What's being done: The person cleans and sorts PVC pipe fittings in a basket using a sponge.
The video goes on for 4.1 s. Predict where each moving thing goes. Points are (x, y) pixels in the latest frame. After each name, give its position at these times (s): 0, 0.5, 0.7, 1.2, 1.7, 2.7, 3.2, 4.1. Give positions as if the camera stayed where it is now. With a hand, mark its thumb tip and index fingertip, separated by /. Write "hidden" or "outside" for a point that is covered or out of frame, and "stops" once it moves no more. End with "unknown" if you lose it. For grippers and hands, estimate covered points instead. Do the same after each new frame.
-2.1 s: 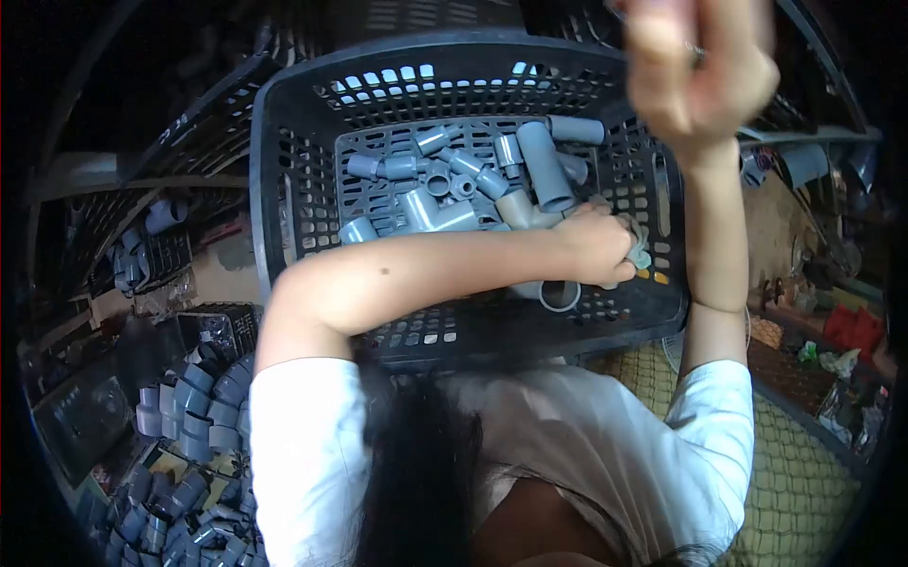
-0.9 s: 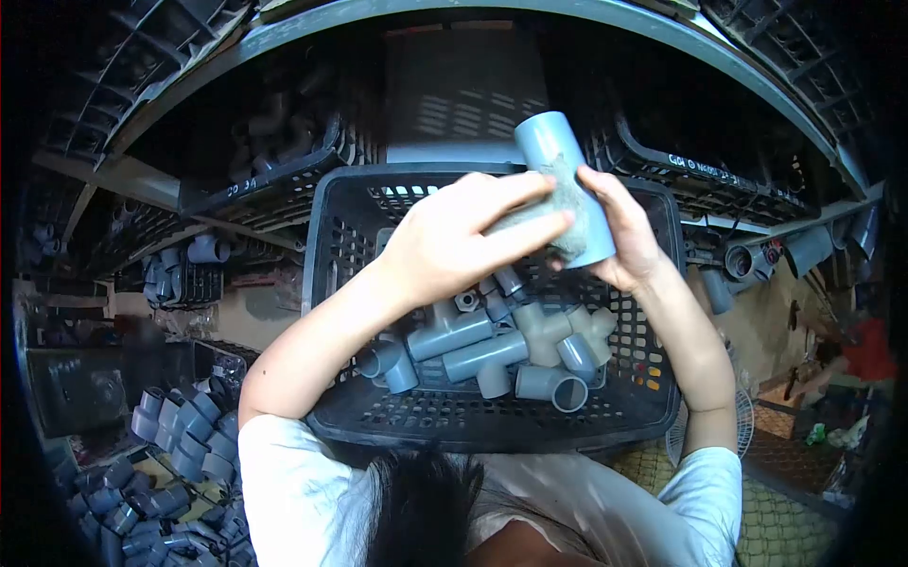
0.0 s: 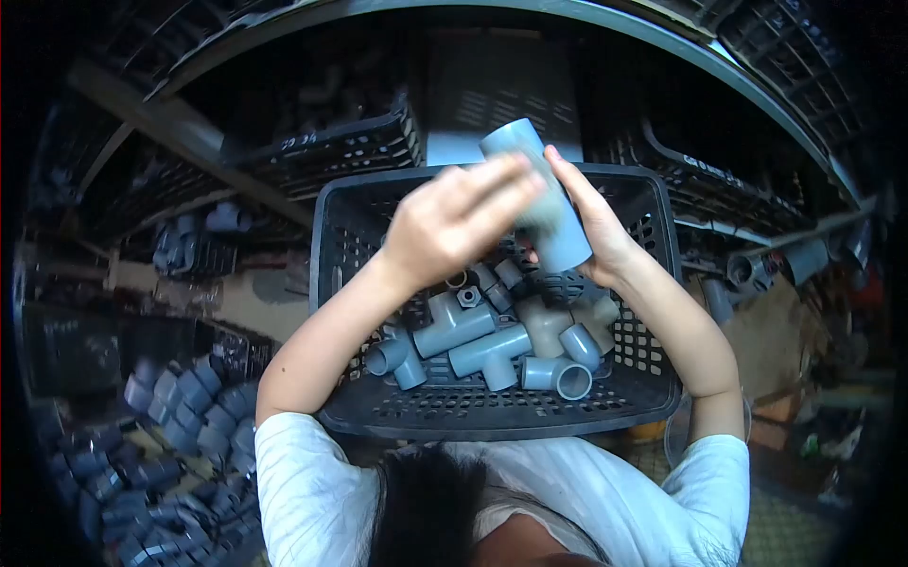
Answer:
grey-green scouring sponge: (536, 201) (558, 190) (558, 155) (582, 196) (579, 122) (614, 238) (575, 153) (593, 203)
large grey PVC tee fitting: (536, 196) (591, 154) (587, 161) (615, 194) (611, 141) (598, 178) (615, 190) (625, 199)
left hand: (495, 210)/(534, 180) (525, 222)/(559, 188) (528, 184)/(560, 138) (540, 214)/(586, 192) (540, 162)/(589, 132) (575, 243)/(626, 249) (543, 177)/(593, 160) (568, 216)/(606, 165)
right hand: (553, 147)/(501, 182) (619, 125)/(561, 139) (608, 135)/(560, 148) (610, 152)/(579, 163) (611, 90)/(575, 100) (616, 156)/(567, 158) (616, 157)/(572, 164) (642, 137)/(583, 141)

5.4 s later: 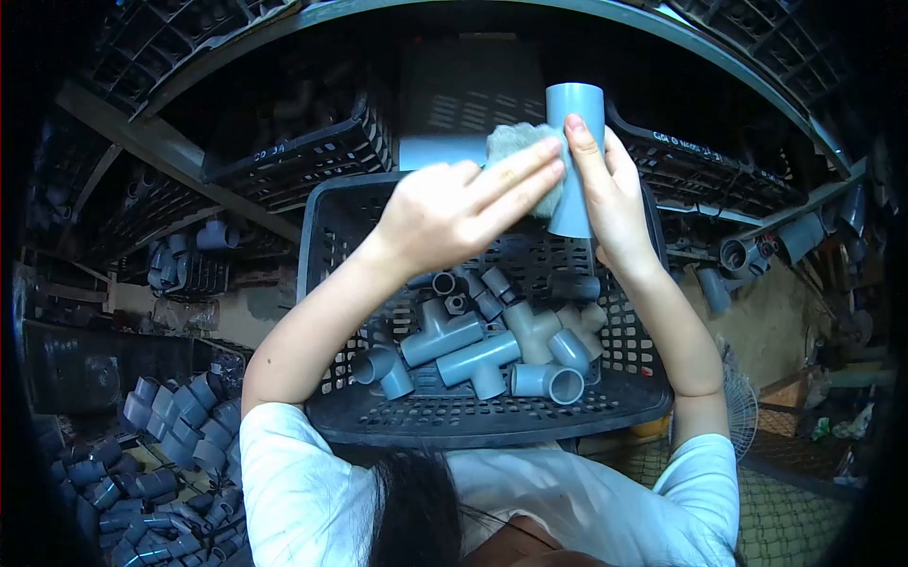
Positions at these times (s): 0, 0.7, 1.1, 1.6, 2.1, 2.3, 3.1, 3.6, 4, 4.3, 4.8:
grey-green scouring sponge: (522, 159) (515, 163) (512, 153) (509, 151) (489, 113) (567, 191) (549, 172) (568, 205) (586, 235) (570, 204) (576, 216)
large grey PVC tee fitting: (573, 160) (558, 174) (573, 199) (564, 166) (568, 164) (569, 191) (538, 142) (556, 167) (557, 173) (585, 159) (547, 161)
left hand: (506, 187)/(554, 165) (503, 193)/(552, 197) (492, 182)/(546, 169) (502, 166)/(518, 150) (483, 139)/(490, 95) (542, 222)/(572, 171) (543, 218)/(562, 154) (535, 225)/(583, 207) (551, 240)/(597, 225) (529, 208)/(575, 186) (533, 220)/(594, 211)
right hand: (577, 118)/(559, 123) (571, 148)/(530, 151) (588, 144)/(526, 164) (576, 122)/(572, 94) (598, 121)/(544, 121) (604, 116)/(533, 134) (608, 104)/(555, 118) (597, 119)/(556, 135) (580, 131)/(529, 152) (582, 139)/(533, 136) (583, 130)/(519, 149)

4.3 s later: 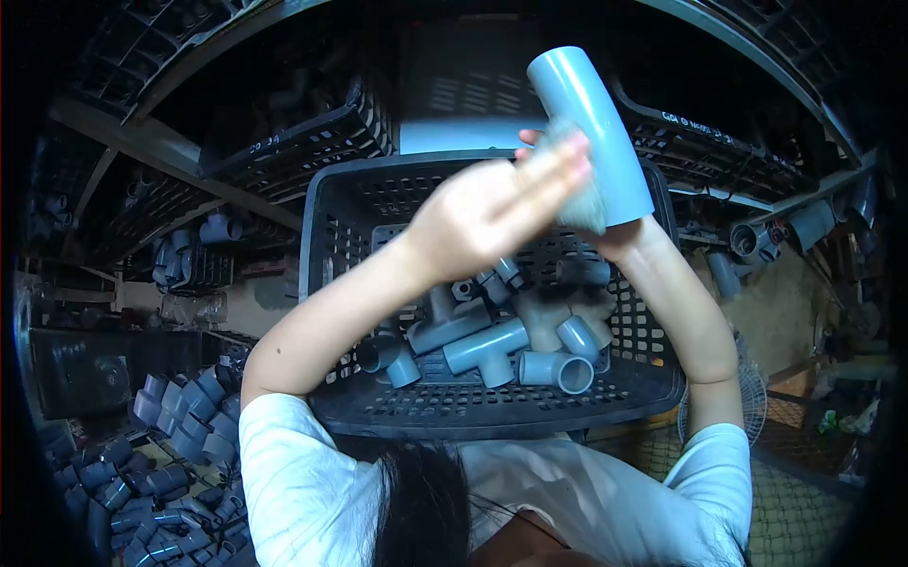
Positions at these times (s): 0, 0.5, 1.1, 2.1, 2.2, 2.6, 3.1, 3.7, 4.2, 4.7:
grey-green scouring sponge: (575, 187) (581, 200) (553, 174) (488, 80) (497, 81) (578, 190) (597, 235) (587, 230) hidden hidden
large grey PVC tee fitting: (590, 139) (549, 142) (556, 161) (587, 137) (575, 127) (595, 133) (573, 153) (596, 156) (508, 106) hidden
left hand: (531, 191)/(579, 167) (536, 204)/(600, 194) (512, 180)/(570, 164) (458, 111)/(499, 83) (465, 114)/(502, 77) (534, 197)/(585, 180) (559, 233)/(613, 240) (545, 237)/(600, 247) (515, 285)/(548, 265) (453, 287)/(471, 280)
right hand: (586, 118)/(535, 116) (586, 108)/(520, 130) (572, 125)/(522, 137) (621, 100)/(557, 107) (614, 100)/(573, 97) (625, 81)/(567, 104) (583, 98)/(528, 134) (609, 83)/(520, 112) (472, 75)/(488, 74) (482, 65)/(491, 70)

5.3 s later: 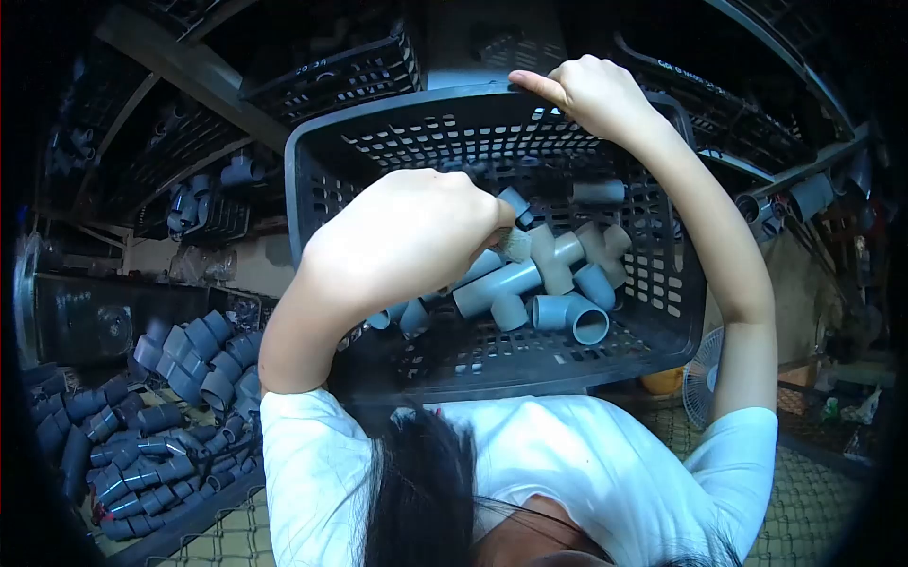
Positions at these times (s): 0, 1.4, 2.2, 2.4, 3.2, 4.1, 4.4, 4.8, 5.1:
grey-green scouring sponge: (511, 244) outside (570, 53) (542, 37) (556, 67) (536, 33) (550, 52) (548, 44) (548, 41)
straight grey PVC coupling: (597, 191) (557, 62) (555, 65) (560, 79) (547, 86) (554, 95) (559, 86) (568, 89) (567, 90)
black plastic basket of fittings: (494, 248) (506, 195) stops
left hand: (482, 234)/(488, 226) (523, 4)/outside (552, 74)/(580, 47) (526, 56)/(545, 31) (534, 84)/(557, 58) (509, 55)/(536, 21) (527, 75)/(556, 44) (526, 74)/(554, 42) (524, 61)/(547, 27)
right hand: (516, 87)/(557, 100) (560, 6)/(524, 22) (580, 12)/(540, 37) (571, 20)/(530, 46) (565, 29)/(532, 46) (561, 20)/(521, 49) (564, 26)/(533, 48) (558, 23)/(535, 62) (562, 27)/(534, 57)

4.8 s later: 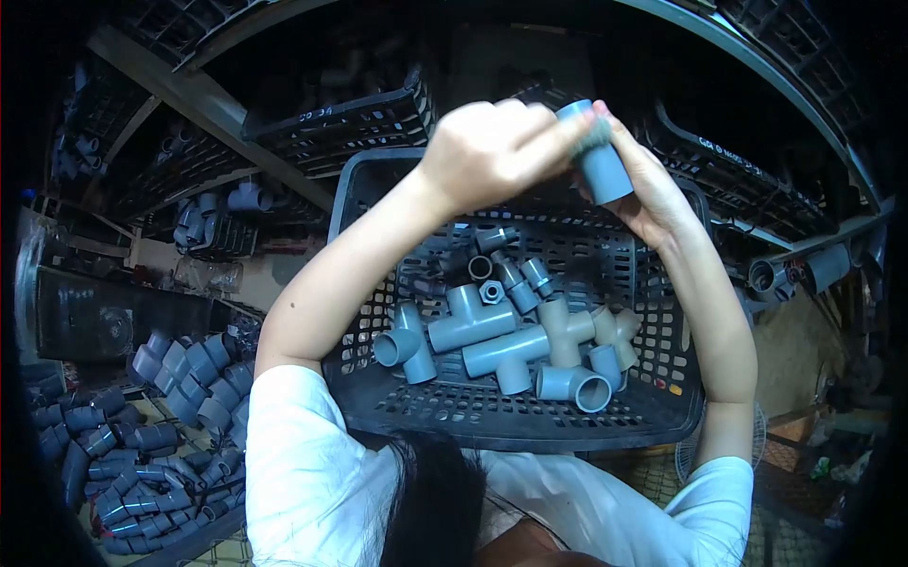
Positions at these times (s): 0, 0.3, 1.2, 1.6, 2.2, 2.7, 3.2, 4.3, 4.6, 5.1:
grey-green scouring sponge: (587, 132) (589, 132) (611, 217) (614, 211) (596, 183) (602, 198) (580, 150) (584, 164) (559, 117) (605, 202)
straight grey PVC coupling: (596, 153) (595, 155) (588, 160) (599, 164) (600, 171) (599, 174) (599, 178) (590, 155) (595, 159) (611, 165)
left hand: (557, 164)/(595, 133) (557, 151)/(591, 117) (568, 219)/(616, 208) (576, 206)/(623, 205) (563, 185)/(601, 173) (569, 202)/(608, 199) (555, 170)/(590, 150) (560, 183)/(597, 164) (547, 151)/(562, 118) (574, 202)/(594, 200)
right hand: (602, 105)/(567, 141) (605, 108)/(567, 138) (598, 105)/(554, 136) (607, 105)/(566, 136) (608, 119)/(568, 134) (608, 104)/(566, 141) (601, 118)/(563, 145) (609, 104)/(566, 138) (602, 118)/(565, 141) (621, 133)/(586, 141)

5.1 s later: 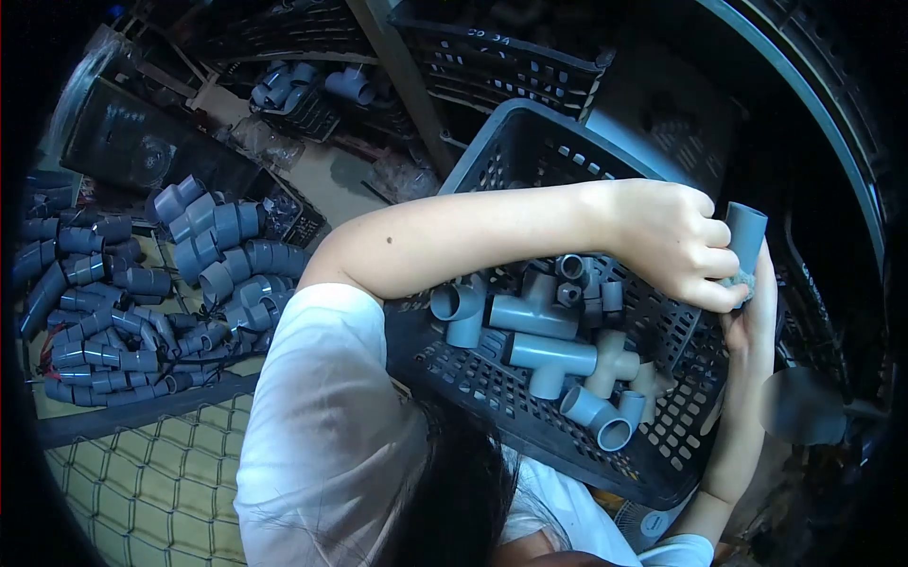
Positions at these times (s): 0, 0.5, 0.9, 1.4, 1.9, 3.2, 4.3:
grey-green scouring sponge: (741, 288) (746, 216) (751, 223) hidden hidden hidden hidden
left hand: (715, 271)/(734, 281) (723, 219)/(748, 218) (726, 217)/(744, 218) (716, 247)/(739, 236) (725, 257)/(742, 237) (716, 283)/(735, 293) (715, 301)/(739, 302)
right hand: (763, 229)/(731, 216) (761, 222)/(743, 203) (766, 218)/(729, 213) (761, 228)/(753, 206) (765, 229)/(743, 214) (770, 232)/(757, 210) (783, 220)/(731, 209)

